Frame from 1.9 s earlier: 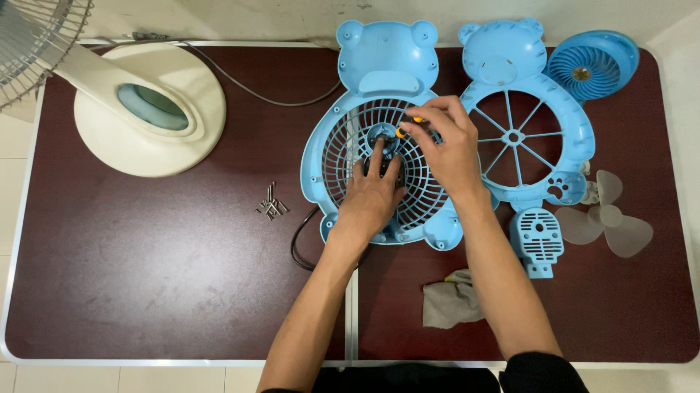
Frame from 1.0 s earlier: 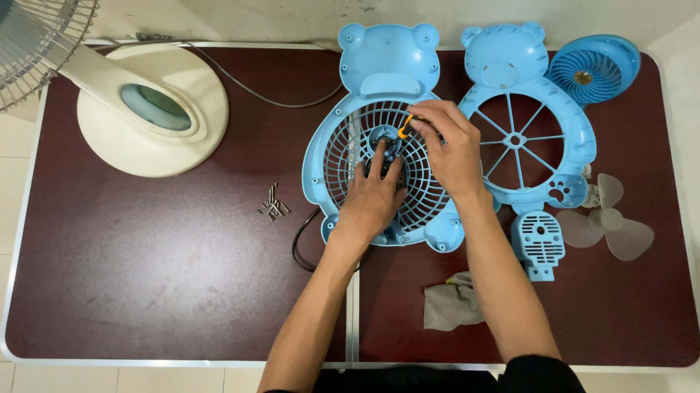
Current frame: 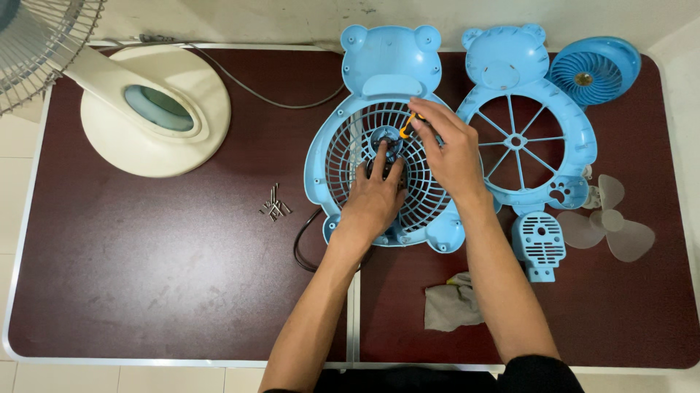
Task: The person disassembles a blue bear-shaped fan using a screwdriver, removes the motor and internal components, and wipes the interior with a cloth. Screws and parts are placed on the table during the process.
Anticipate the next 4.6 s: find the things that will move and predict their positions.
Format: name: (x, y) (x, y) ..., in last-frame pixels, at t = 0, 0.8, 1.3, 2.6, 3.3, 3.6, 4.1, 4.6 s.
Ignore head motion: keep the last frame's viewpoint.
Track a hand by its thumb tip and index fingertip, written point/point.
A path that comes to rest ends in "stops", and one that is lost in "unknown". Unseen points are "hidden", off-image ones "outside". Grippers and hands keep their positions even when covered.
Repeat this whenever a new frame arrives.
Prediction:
left hand: (404, 196)/(402, 159) (405, 196)/(402, 159) (405, 198)/(401, 160) (371, 156)/(378, 126) (379, 145)/(385, 131) (378, 150)/(381, 137) stops

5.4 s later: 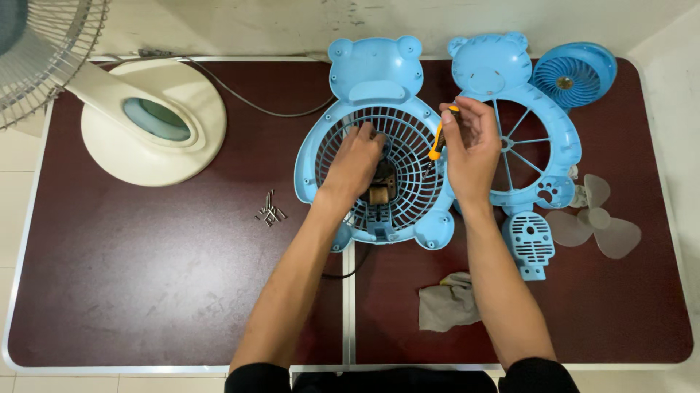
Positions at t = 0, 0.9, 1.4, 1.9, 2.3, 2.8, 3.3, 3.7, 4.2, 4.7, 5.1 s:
orange and black screwdriver: (440, 139) (442, 138) (438, 138) (422, 147) (419, 148) (417, 144) (393, 116) (381, 122) (376, 130) (370, 131) (366, 132)
left hand: (371, 156)/(381, 142) (374, 146)/(382, 142) (385, 137)/(384, 126) (268, 185)/(266, 178) (264, 207)/(262, 202) (300, 159)/(298, 148) (379, 167)/(374, 153) (394, 179)/(380, 154) (396, 178)/(376, 149) (396, 179)/(374, 150) (398, 184)/(375, 150)
right hand: (446, 115)/(456, 101) (448, 118)/(458, 104) (445, 118)/(456, 104) (429, 128)/(439, 113) (425, 131)/(436, 116) (424, 130)/(432, 113) (397, 108)/(408, 92) (384, 124)/(389, 106) (378, 133)/(380, 115) (372, 131)/(371, 111) (368, 131)/(363, 117)

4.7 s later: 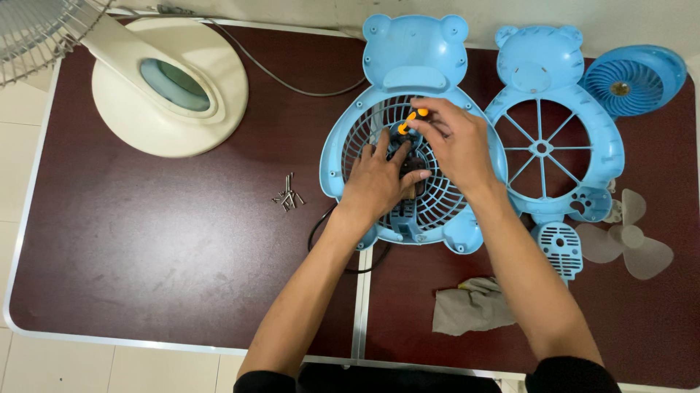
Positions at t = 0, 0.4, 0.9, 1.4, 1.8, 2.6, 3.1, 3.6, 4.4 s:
right hand: (411, 123)/(413, 101) (408, 122)/(405, 107) (406, 123)/(404, 110) (402, 127)/(401, 111) (401, 129)/(398, 113) (404, 126)/(396, 105) (415, 119)/(403, 109) (416, 118)/(410, 97) (409, 123)/(404, 108)

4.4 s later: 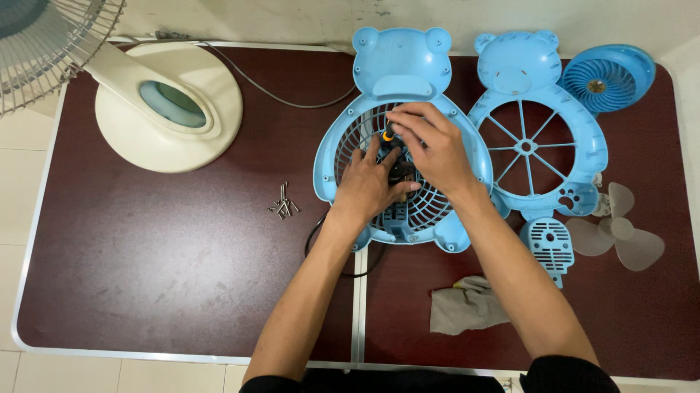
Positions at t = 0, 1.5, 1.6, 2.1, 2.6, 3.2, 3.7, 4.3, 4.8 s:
right hand: (397, 129)/(390, 116) (398, 128)/(401, 114) (394, 136)/(401, 121) (402, 127)/(404, 112) (401, 127)/(399, 112) (407, 125)/(403, 105) (401, 132)/(402, 115) (406, 125)/(411, 105) (401, 133)/(404, 120)

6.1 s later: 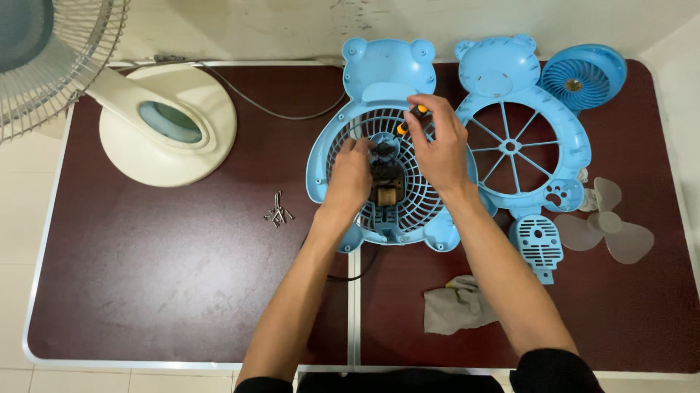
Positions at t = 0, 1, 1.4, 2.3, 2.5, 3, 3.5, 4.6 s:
orange and black screwdriver: (410, 121) (396, 130) (395, 132) (392, 133) (393, 133) (395, 130) (414, 121) (468, 185)
left hand: (365, 158)/(372, 144) (359, 150)/(367, 136) (361, 149)/(367, 136) (360, 151)/(368, 138) (357, 153)/(366, 137) (356, 153)/(366, 135) (359, 150)/(363, 125) (396, 206)/(402, 188)
right hand: (407, 115)/(414, 98) (393, 126)/(400, 111) (391, 129)/(398, 115) (389, 131)/(394, 118) (389, 131)/(395, 118) (395, 126)/(401, 113) (420, 119)/(430, 104) (502, 183)/(518, 168)

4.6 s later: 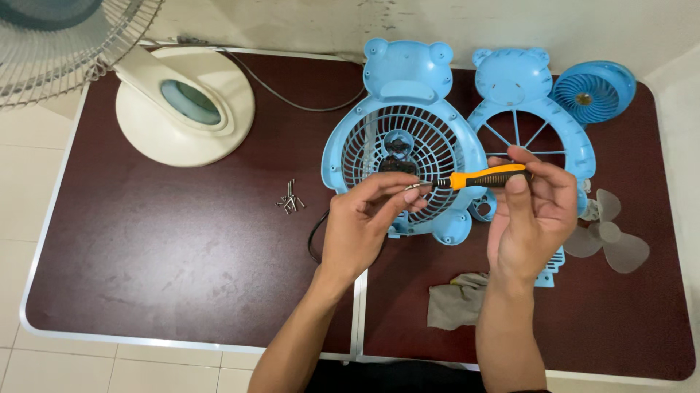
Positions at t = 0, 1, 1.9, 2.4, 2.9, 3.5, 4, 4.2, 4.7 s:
orange and black screwdriver: (481, 178) (483, 181) (506, 191) (502, 192) (486, 230) (482, 231) hidden hidden hidden
left hand: (411, 193)/(418, 176) (290, 198)/(287, 189) (362, 169)/(358, 161) (395, 179)/(394, 148) (393, 174)/(394, 152) stops
right hand: (515, 178)/(531, 164) (508, 177)/(522, 167) (523, 174)/(534, 166) (512, 174)/(526, 163) (479, 217)/(495, 211) (481, 219)/(488, 213) (419, 170)/(422, 146) (408, 175)/(406, 149) (410, 176)/(408, 156)

